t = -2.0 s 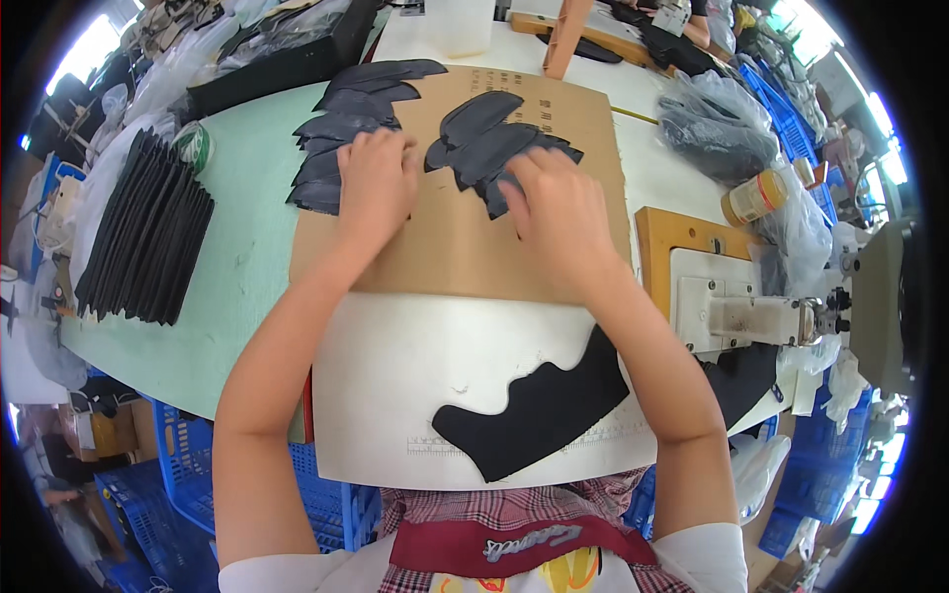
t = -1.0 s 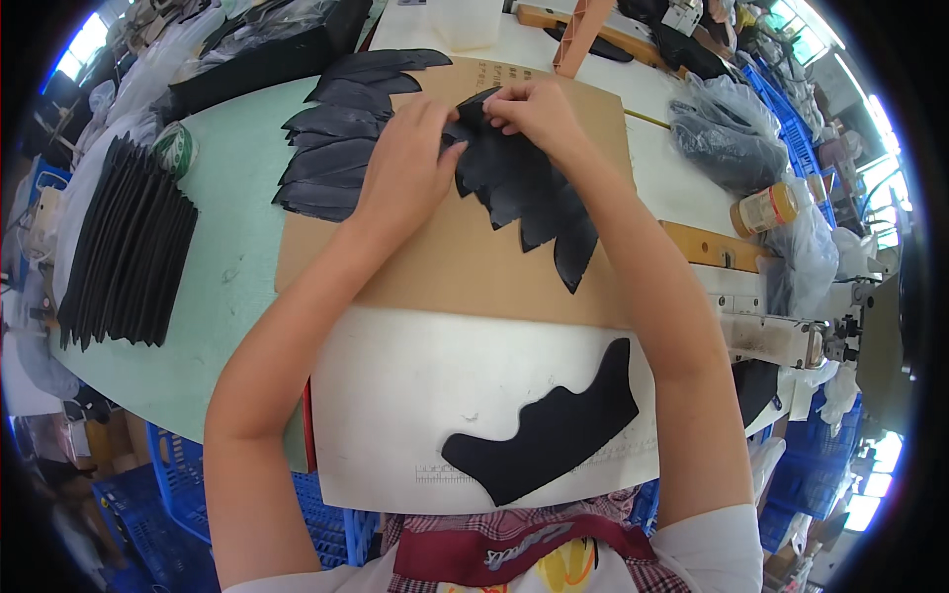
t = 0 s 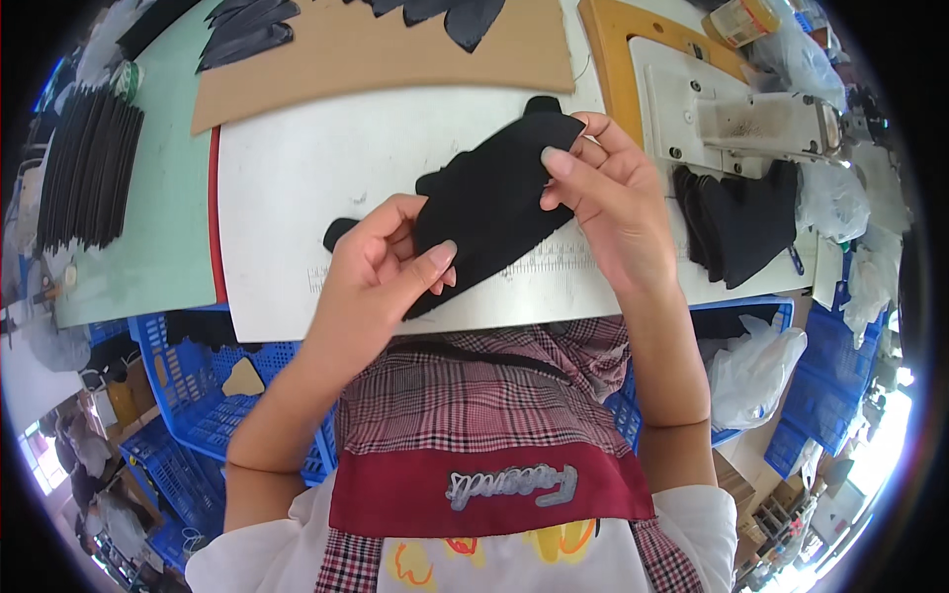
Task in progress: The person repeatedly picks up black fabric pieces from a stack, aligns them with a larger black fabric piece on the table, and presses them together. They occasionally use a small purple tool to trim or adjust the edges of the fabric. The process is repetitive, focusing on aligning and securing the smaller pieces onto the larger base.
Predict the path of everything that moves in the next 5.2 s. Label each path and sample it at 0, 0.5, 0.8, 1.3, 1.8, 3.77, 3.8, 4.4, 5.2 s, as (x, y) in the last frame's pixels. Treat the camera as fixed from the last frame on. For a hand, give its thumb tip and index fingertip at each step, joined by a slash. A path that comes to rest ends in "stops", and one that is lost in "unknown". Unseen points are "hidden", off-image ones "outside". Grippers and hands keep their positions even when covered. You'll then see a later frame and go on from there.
large black contoured fabric piece: (452, 185) (452, 185) (452, 185) (452, 185) (452, 185) (450, 183) (459, 181) (471, 308) hidden
small black leaf-shaped fabric piece: (492, 196) (478, 218) (470, 221) (463, 211) (463, 212) (464, 214) (471, 214) (477, 306) hidden
large black contoured fabric piece: hidden hidden hidden hidden hidden (749, 217) (749, 217) (749, 217) (472, 248)
left hand: (455, 241)/(454, 223) (415, 223)/(400, 219) (406, 263)/(393, 262) (406, 237)/(388, 218) (408, 238)/(389, 219) (461, 344)/(406, 231) (465, 343)/(410, 227) (379, 304)/(414, 252) (163, 109)/(146, 90)
right hand: (562, 156)/(562, 120) (555, 194)/(561, 168) (562, 196)/(564, 184) (533, 184)/(541, 156) (536, 184)/(538, 153) (536, 236)/(570, 166) (560, 234)/(595, 168) (741, 251)/(749, 228) (466, 173)/(481, 140)

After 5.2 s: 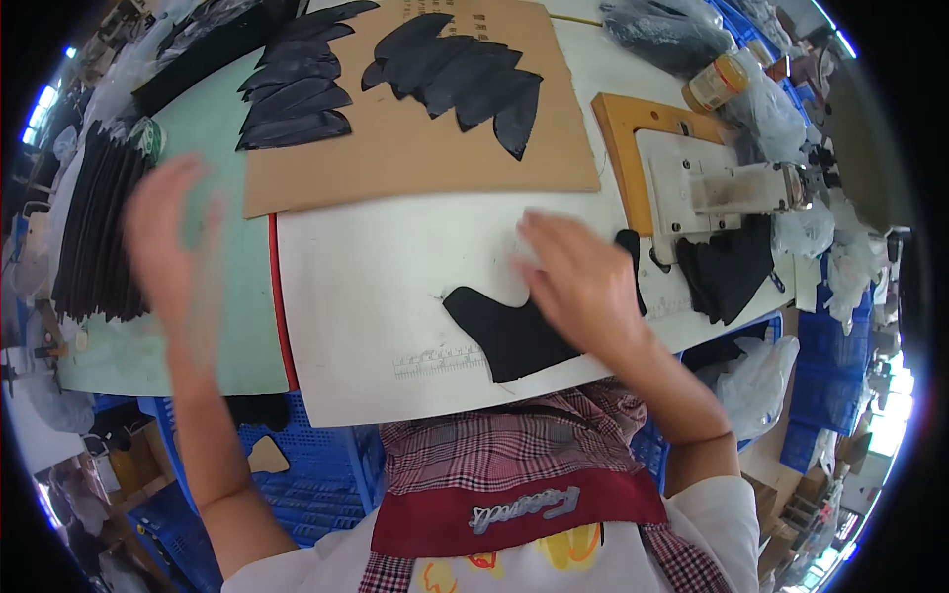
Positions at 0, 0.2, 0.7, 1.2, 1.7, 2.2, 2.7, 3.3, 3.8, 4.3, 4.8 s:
large black contoured fabric piece: (537, 329) (554, 300) stops
small black leaf-shaped fabric piece: (412, 36) (412, 36) (416, 25) outside outside (583, 313) (570, 318) (559, 317) (559, 319) (562, 319) (551, 315)
left hand: (217, 186)/(197, 160) (362, 156)/(358, 131) (380, 105)/(379, 86) (390, 105)/(385, 80) (408, 81)/(392, 61) (511, 322)/(521, 326) (477, 321)/(466, 313) (492, 337)/(479, 325) (495, 338)/(481, 318) (508, 336)/(502, 299) (535, 418)/(501, 328)
right hand: (518, 265)/(528, 237) (476, 109)/(474, 104) (392, 73)/(393, 73) outside outside (620, 268)/(613, 253) (613, 281)/(616, 271) (598, 292)/(605, 275) (597, 290)/(607, 277) (594, 291)/(606, 285) (532, 377)/(542, 315)

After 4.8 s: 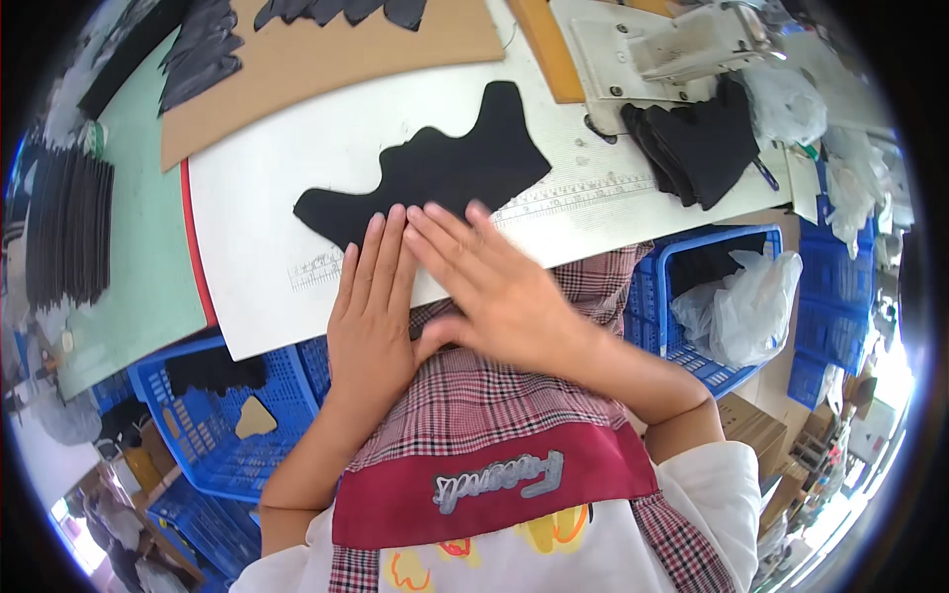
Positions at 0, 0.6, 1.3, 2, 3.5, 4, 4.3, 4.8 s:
large black contoured fabric piece: (709, 141) (709, 141) (582, 153) (428, 158) stops
small black leaf-shaped fabric piece: hidden hidden hidden hidden (318, 7) (316, 10) (306, 18) (307, 25)
right hand: (459, 285)/(450, 206) (691, 184)/(709, 165) (545, 240)/(524, 172) (331, 19)/(328, 12) (314, 1)/(321, 3) outside (308, 1)/(312, 6) (305, 13)/(312, 17)

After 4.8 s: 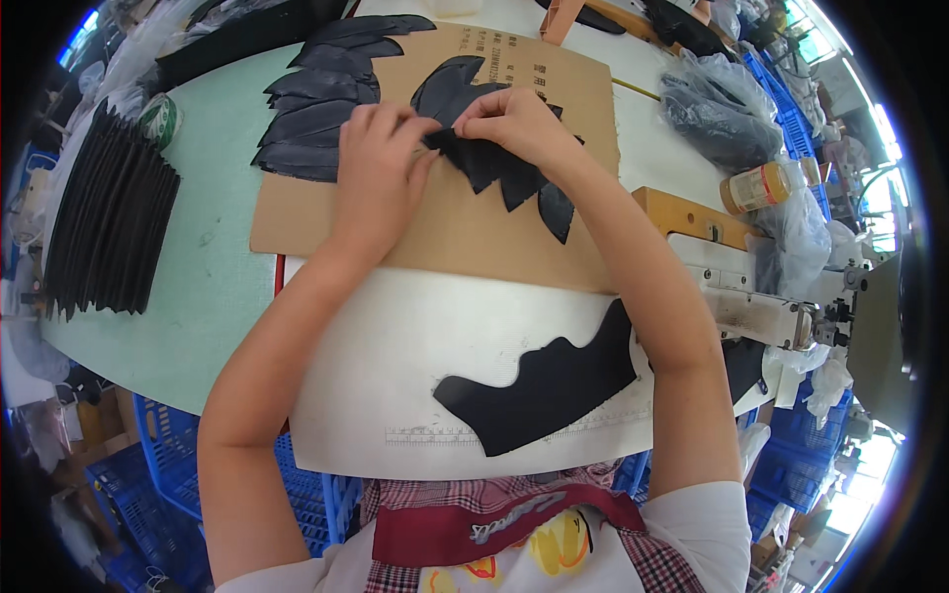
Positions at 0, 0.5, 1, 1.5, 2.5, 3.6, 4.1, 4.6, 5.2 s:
large black contoured fabric piece: (549, 382) (549, 382) (549, 382) (549, 382) (549, 382) (549, 382) (549, 382) (549, 382) (532, 363)
small black leaf-shaped fabric piece: (460, 148) (476, 109) (668, 53) (624, 307) (544, 368) (531, 371) (530, 373) (530, 373) (523, 368)
left hand: (430, 156)/(430, 131) (438, 187)/(436, 158) (436, 170)/(440, 147) (430, 152)/(430, 144) (490, 371)/(486, 366) (480, 383)/(469, 367) (479, 386)/(473, 368) (479, 386)/(473, 369) (549, 457)/(544, 377)
right hand: (461, 129)/(462, 134) (496, 79)/(502, 84) (710, 64)/(690, 55) (711, 300)/(692, 292) (594, 371)/(598, 343) (584, 368)/(591, 353) (582, 371)/(589, 355) (581, 371)/(589, 355) (582, 367)/(600, 344)

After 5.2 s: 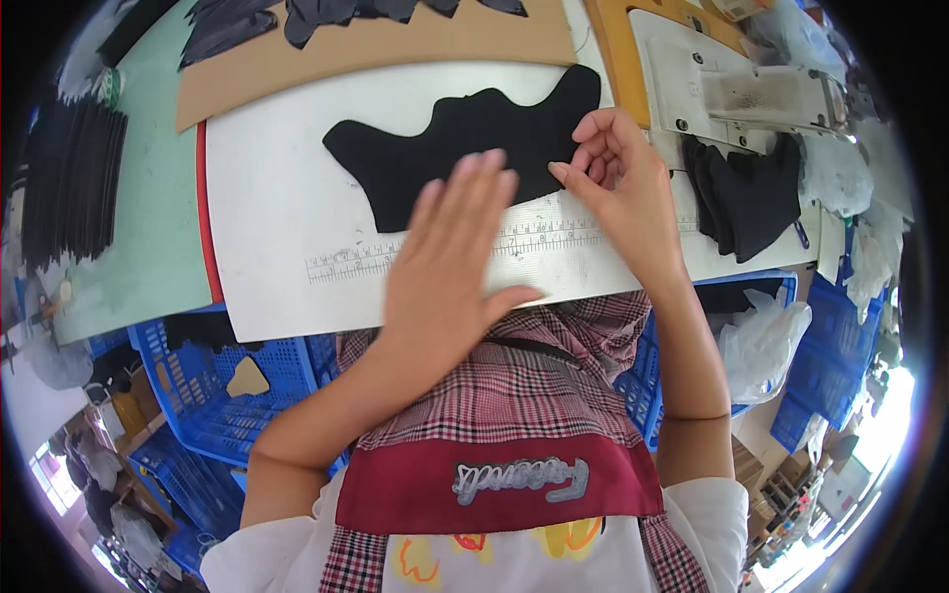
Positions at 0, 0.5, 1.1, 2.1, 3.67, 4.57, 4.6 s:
large black contoured fabric piece: (467, 141) (503, 144) (362, 158) hidden hidden hidden hidden
small black leaf-shaped fabric piece: (477, 172) (513, 180) (370, 168) hidden hidden hidden hidden
left hand: (537, 295)/(503, 176) (501, 312)/(451, 192) (259, 249)/(263, 192) (403, 46)/outside (330, 42)/(330, 21) (366, 42)/(353, 2) (367, 43)/(353, 3)
right hand: (560, 169)/(577, 136) (589, 230)/(636, 170) (739, 225)/(749, 196) (536, 30)/(525, 7) (382, 20)/(378, 13) outside outside

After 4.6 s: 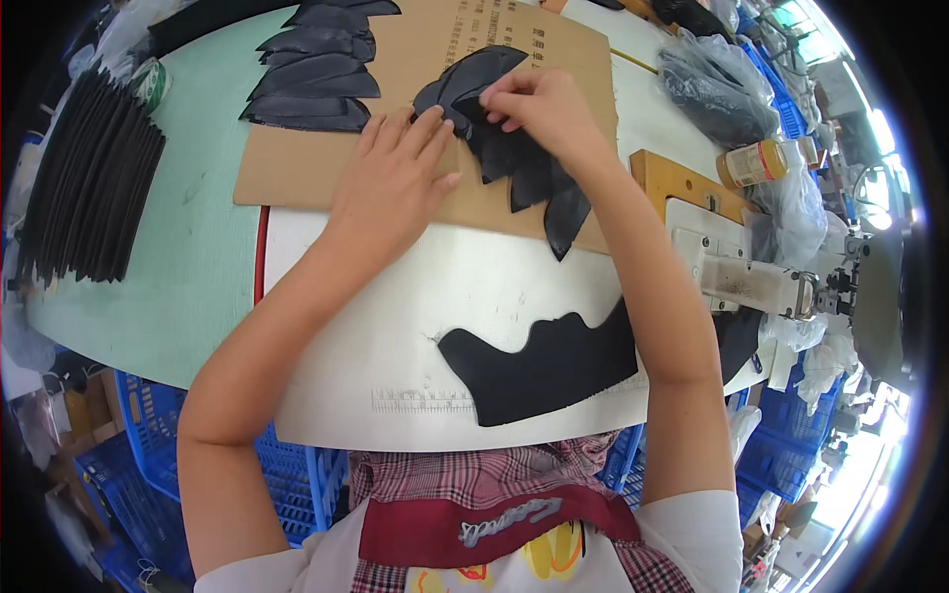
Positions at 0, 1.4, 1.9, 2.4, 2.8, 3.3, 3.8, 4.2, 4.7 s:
large black contoured fabric piece: (546, 365) (546, 365) (546, 365) (546, 365) (546, 365) (546, 365) (546, 365) (546, 365) (532, 334)
small black leaf-shaped fabric piece: (486, 122) (553, 362) (562, 376) (531, 343) (530, 342) (529, 341) (529, 341) (529, 344) (519, 348)
left hand: (447, 174)/(444, 124) (493, 374)/(493, 358) (493, 391)/(480, 386) (471, 355)/(463, 329) (478, 357)/(467, 327) (474, 357)/(467, 324) (473, 356)/(467, 324) (481, 360)/(492, 319) (492, 439)/(468, 345)
right hand: (494, 96)/(494, 99) (596, 350)/(607, 319) (627, 367)/(632, 359) (588, 334)/(600, 319) (588, 332)/(599, 320) (586, 335)/(597, 323) (586, 336)/(596, 326) (583, 339)/(593, 329) (559, 366)/(579, 331)

